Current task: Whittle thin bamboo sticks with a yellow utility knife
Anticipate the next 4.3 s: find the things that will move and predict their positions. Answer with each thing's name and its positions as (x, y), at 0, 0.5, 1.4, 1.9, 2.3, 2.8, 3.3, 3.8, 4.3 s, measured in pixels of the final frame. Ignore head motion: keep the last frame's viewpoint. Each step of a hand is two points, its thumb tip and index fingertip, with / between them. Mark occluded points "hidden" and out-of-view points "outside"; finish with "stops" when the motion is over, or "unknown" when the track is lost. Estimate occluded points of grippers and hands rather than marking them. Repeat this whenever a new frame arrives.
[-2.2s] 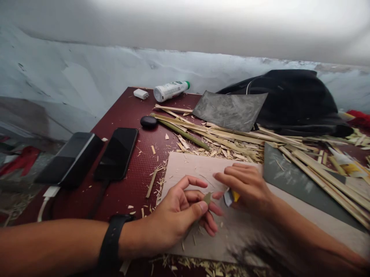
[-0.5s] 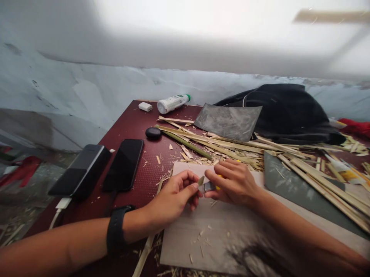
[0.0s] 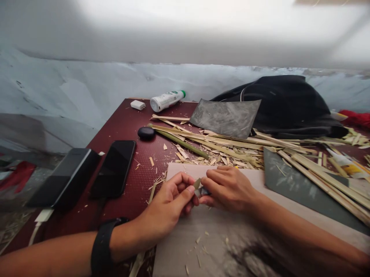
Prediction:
right hand: (198, 201)/(206, 188) (198, 200)/(195, 177) (196, 196)/(195, 177) (202, 199)/(196, 178) (196, 198)/(196, 177) (195, 197)/(196, 178) (197, 191)/(197, 179) (198, 202)/(197, 180) (197, 201)/(196, 179)

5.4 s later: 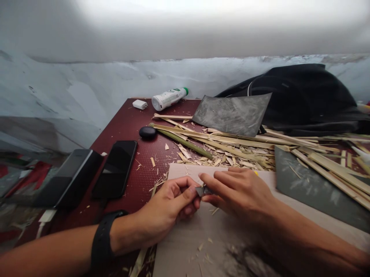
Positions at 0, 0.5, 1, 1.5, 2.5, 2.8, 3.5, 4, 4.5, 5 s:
yellow utility knife: (212, 190) (219, 184) (221, 176) (217, 192) (239, 159) (225, 177) (214, 187) (237, 157) (217, 191) (217, 198)
left hand: (200, 185)/(199, 199) (202, 187)/(198, 190) (198, 186)/(204, 195) (201, 187)/(198, 192) (203, 192)/(200, 203) (201, 189)/(199, 198) (199, 189)/(194, 196) (199, 191)/(193, 199) (202, 197)/(193, 192) (206, 203)/(193, 196)
right hand: (203, 198)/(201, 177) (204, 190)/(221, 188) (211, 181)/(224, 180) (204, 198)/(218, 191) (222, 163)/(239, 166) (213, 182)/(227, 180) (203, 192)/(219, 189) (219, 166)/(235, 170) (207, 199)/(220, 192) (207, 208)/(220, 198)

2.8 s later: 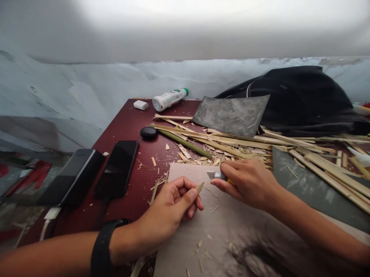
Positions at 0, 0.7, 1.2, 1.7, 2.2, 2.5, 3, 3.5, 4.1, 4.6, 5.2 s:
yellow utility knife: (224, 176) (213, 186) (235, 157) (216, 190) (216, 197) (216, 197) (219, 189) (229, 172) (235, 207) (232, 205) (230, 212)
small pointed green bamboo piece: (198, 190) (196, 189) (197, 195) (198, 189) (200, 193) (201, 195) (202, 190) (202, 198) (204, 205) (199, 212) (200, 210)
left hand: (201, 188)/(199, 197) (199, 188)/(194, 195) (199, 190)/(193, 198) (202, 195)/(193, 191) (206, 201)/(193, 195) (206, 203)/(195, 197) (204, 195)/(194, 194) (208, 201)/(203, 192) (211, 210)/(201, 203) (213, 210)/(208, 200) (207, 200)/(194, 198)
right hand: (212, 182)/(226, 180) (203, 191)/(218, 188) (218, 166)/(233, 170) (206, 198)/(219, 191) (207, 206)/(219, 196) (206, 208)/(219, 199) (208, 199)/(222, 190) (217, 183)/(231, 177) (219, 200)/(211, 189) (221, 196)/(213, 191) (216, 210)/(222, 203)

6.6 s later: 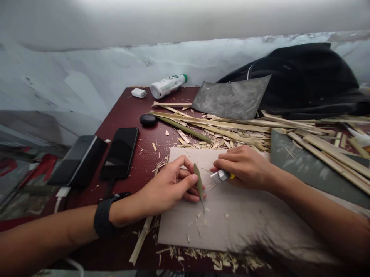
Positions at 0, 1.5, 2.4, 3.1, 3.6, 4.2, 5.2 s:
yellow utility knife: (227, 175) (226, 182) (218, 183) (229, 173) (219, 181) (230, 165) (215, 175)
small pointed green bamboo piece: (199, 185) (203, 184) (204, 181) (204, 181) (205, 180) (203, 179) (201, 178)
left hand: (202, 175)/(193, 175) (207, 183)/(204, 187) (208, 183)/(201, 188) (207, 179)/(204, 185) (207, 181)/(204, 190) (207, 182)/(203, 179) (208, 183)/(197, 178)
right hand: (221, 169)/(216, 171) (214, 196)/(204, 164) (204, 193)/(222, 182) (216, 184)/(230, 175) (207, 192)/(224, 180) (217, 174)/(232, 169) (205, 180)/(221, 175)

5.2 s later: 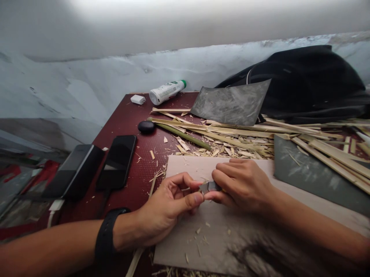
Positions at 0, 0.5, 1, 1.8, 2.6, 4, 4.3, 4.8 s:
yellow utility knife: (215, 186) (226, 164) (216, 189) (221, 181) (214, 190) (214, 190) (214, 185) (213, 174)
small pointed green bamboo piece: (199, 191) (200, 190) (200, 189) (201, 189) (197, 192) (200, 189) (198, 189) (196, 181)
left hand: (207, 197)/(195, 190) (204, 191)/(198, 194) (203, 191)/(198, 195) (202, 189)/(198, 193) (204, 195)/(196, 198) (203, 193)/(194, 192) (203, 188)/(194, 192) (199, 180)/(193, 184)
right hand: (204, 193)/(221, 187) (217, 166)/(232, 168) (204, 198)/(221, 188) (209, 188)/(226, 183) (203, 198)/(219, 193) (203, 198)/(220, 190) (204, 192)/(222, 184) (200, 183)/(217, 176)

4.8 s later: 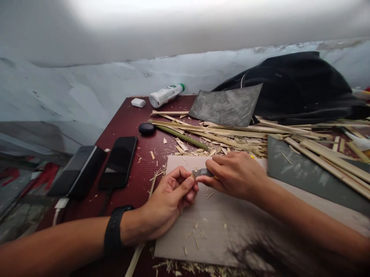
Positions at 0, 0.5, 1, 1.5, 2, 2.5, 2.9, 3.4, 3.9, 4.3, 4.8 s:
yellow utility knife: (210, 172) (216, 161) (208, 181) (231, 140) (209, 182) (230, 144) (218, 158) (224, 185) (226, 179) (226, 165) (222, 167)
small pointed green bamboo piece: (193, 178) (192, 180) (193, 184) (194, 184) (194, 183) (198, 188) (197, 193) (195, 187) (198, 180) (189, 170) (189, 174)
left hand: (196, 177)/(190, 181) (198, 180)/(192, 184) (197, 184)/(188, 187) (196, 185)/(188, 187) (197, 184)/(192, 186) (200, 190)/(194, 192) (196, 191)/(201, 190) (192, 186)/(198, 182) (194, 186)/(200, 179) (194, 174)/(191, 173) (195, 177)/(187, 175)
right hand: (197, 180)/(214, 174) (209, 166)/(223, 166) (197, 188)/(212, 184) (215, 151)/(229, 157) (199, 189)/(214, 182) (217, 150)/(233, 153) (210, 163)/(222, 160) (218, 183)/(208, 176) (223, 172)/(209, 172) (218, 166)/(211, 159) (215, 170)/(210, 163)

